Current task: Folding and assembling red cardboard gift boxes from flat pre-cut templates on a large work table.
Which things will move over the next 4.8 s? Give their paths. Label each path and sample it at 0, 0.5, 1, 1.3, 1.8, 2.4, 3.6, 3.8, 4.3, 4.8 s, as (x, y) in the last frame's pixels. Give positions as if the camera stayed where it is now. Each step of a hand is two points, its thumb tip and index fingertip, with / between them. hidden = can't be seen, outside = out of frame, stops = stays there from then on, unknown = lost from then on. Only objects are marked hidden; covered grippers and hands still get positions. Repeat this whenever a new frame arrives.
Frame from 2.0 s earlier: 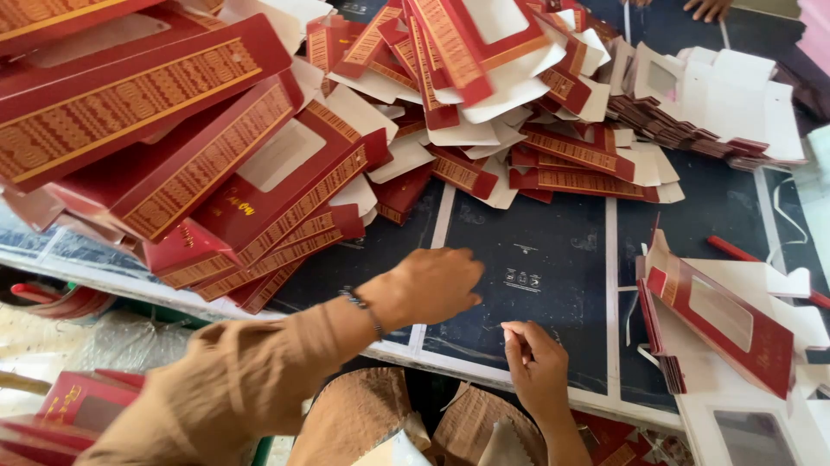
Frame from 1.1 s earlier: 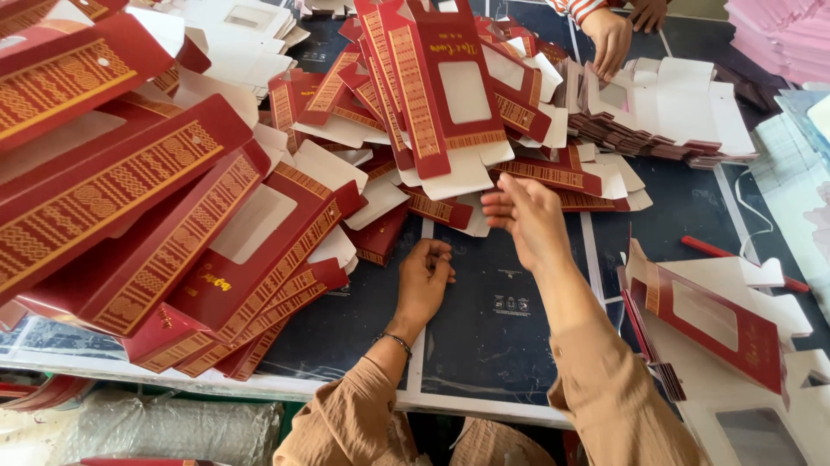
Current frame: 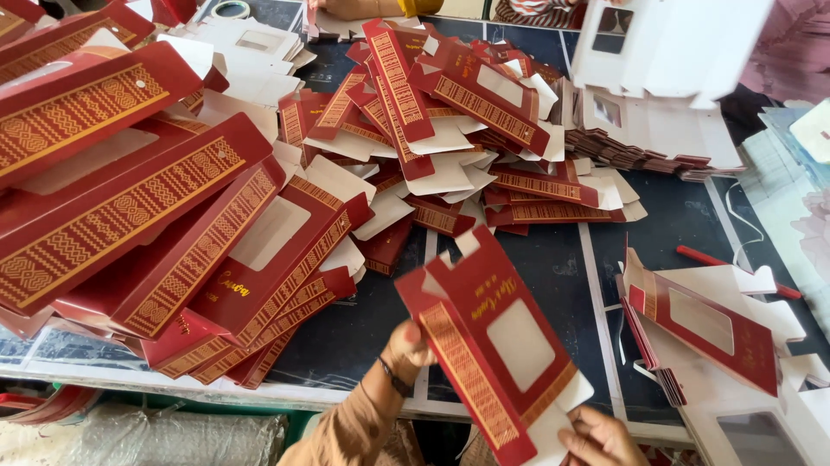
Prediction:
red cardboard gift box with window: (499, 347) (475, 393) (480, 422) (497, 428) (481, 419) (482, 410) (482, 407) (484, 408) (486, 415) (485, 427)
left hand: (413, 334)/(467, 311) (412, 421)/(476, 370) (434, 433)/(491, 365) (464, 450)/(510, 380) (466, 450)/(506, 416) (468, 446)/(494, 405) (476, 428)/(492, 410) (484, 438)/(501, 417) (482, 439)/(500, 420) (480, 459)/(497, 427)

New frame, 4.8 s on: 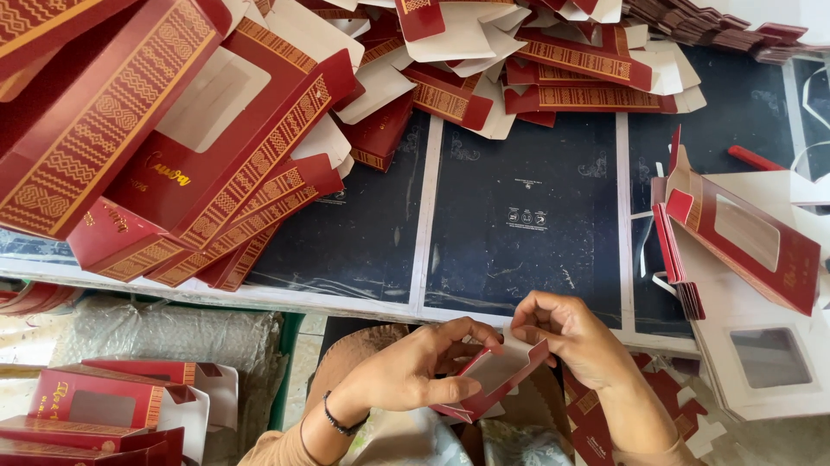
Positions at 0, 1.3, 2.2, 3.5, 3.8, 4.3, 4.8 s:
red cardboard gift box with window: (494, 375) (495, 367) (497, 355) (595, 300) (583, 273) (578, 256) (572, 253)
left hand: (478, 386)/(499, 351) (459, 406)/(466, 362) (451, 381)/(449, 375) (534, 350)/(561, 311) (553, 331)/(578, 264) (542, 314)/(549, 270) (561, 296)/(558, 241)
right hand: (512, 330)/(514, 331) (550, 340)/(539, 328) (550, 338)/(543, 325) (685, 277)/(651, 279) (592, 238)/(638, 208) (590, 245)/(627, 210) (596, 244)/(617, 214)

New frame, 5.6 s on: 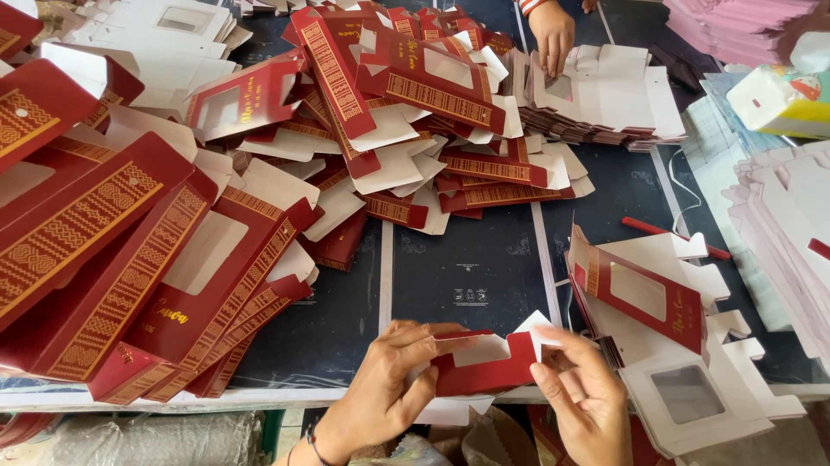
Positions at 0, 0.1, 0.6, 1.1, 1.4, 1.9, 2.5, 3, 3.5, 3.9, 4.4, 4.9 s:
red cardboard gift box with window: (482, 364) (491, 362) (472, 338) (466, 337) (451, 342) (441, 354) (455, 360) (459, 368) (458, 370) (446, 355) (435, 357) (443, 355)
left hand: (430, 362)/(472, 340) (444, 348)/(488, 335) (483, 393)/(431, 269) (481, 408)/(455, 268) (462, 407)/(445, 293) (468, 425)/(440, 295) (482, 425)/(438, 310) (448, 365)/(443, 322) (461, 321)/(438, 315) (431, 299)/(417, 304) (413, 309)/(408, 299) (413, 315)/(413, 311)
right hand: (531, 374)/(536, 333) (535, 378)/(566, 319) (509, 368)/(528, 340) (490, 399)/(513, 372) (487, 411)/(480, 393) (451, 370)/(478, 307) (488, 365)/(487, 325) (489, 365)/(490, 323) (494, 367)/(483, 300) (486, 378)/(472, 314) (459, 386)/(459, 337) (477, 349)/(470, 348)

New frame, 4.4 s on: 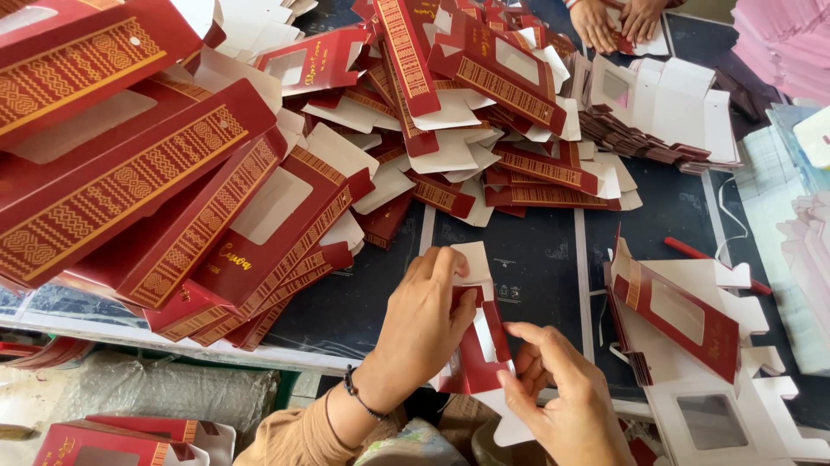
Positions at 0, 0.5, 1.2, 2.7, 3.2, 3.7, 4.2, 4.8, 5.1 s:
red cardboard gift box with window: (480, 343) (487, 343) (481, 347) (474, 368) (478, 382) (483, 387) (486, 388) (500, 383) (505, 380)
left hand: (463, 294)/(461, 283) (464, 299)/(465, 295) (467, 300)/(466, 296) (481, 387)/(478, 363) (476, 387)/(483, 379) (479, 413)/(493, 384) (472, 419)/(484, 404) (494, 400)/(499, 412) (501, 398)/(503, 414)
right hand: (500, 375)/(507, 328) (521, 343)/(510, 341) (509, 354)/(506, 335) (496, 438)/(501, 426) (499, 406)/(511, 427) (502, 411)/(515, 436) (506, 419)/(522, 437) (509, 413)/(526, 428) (516, 407)/(529, 429)

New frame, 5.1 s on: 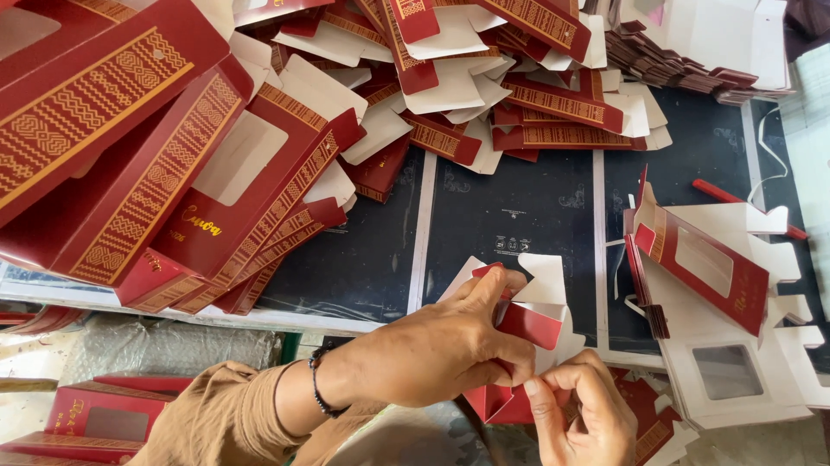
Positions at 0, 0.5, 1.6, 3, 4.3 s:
left hand: (515, 372)/(517, 390) (497, 363)/(498, 382) (513, 342)/(503, 320) (515, 353)/(505, 313) (516, 344)/(495, 312)
right hand: (531, 376)/(544, 398) (522, 379)/(532, 397) (517, 385)/(519, 383) (555, 343)/(541, 349) (537, 340)/(539, 326)

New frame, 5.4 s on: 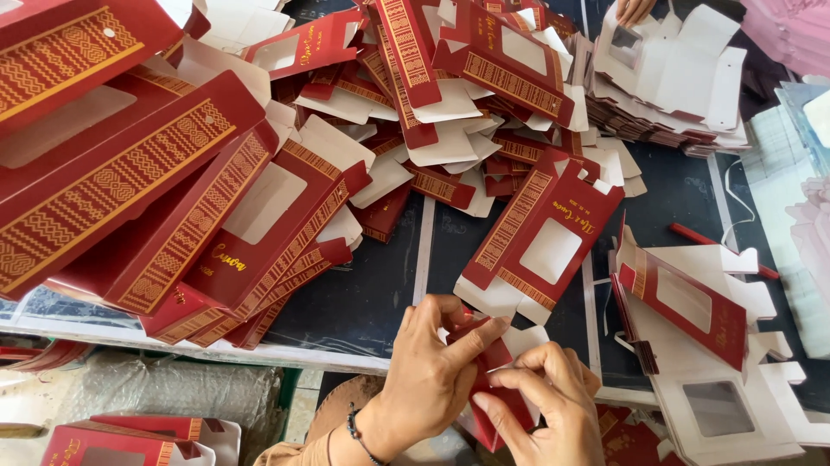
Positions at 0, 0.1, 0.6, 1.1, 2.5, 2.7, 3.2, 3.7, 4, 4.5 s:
red cardboard gift box with window: (493, 378) (496, 378) (500, 340) (490, 332) stops
left hand: (472, 345)/(503, 317) (472, 352)/(503, 316) (494, 342)/(479, 341) (484, 323)/(476, 329) (468, 332)/(463, 327) (472, 322)/(462, 325) (476, 323)/(472, 325) (477, 324)/(472, 328) (475, 324)/(471, 327) (471, 337)/(454, 297)
right hand: (479, 394)/(488, 386) (482, 390)/(493, 395) (506, 360)/(522, 358) (488, 360)/(502, 351) (484, 352)/(493, 353) (482, 349)/(490, 351) (480, 351)/(488, 352) (488, 351)/(494, 353) (486, 349)/(487, 354) (486, 339)/(504, 321)

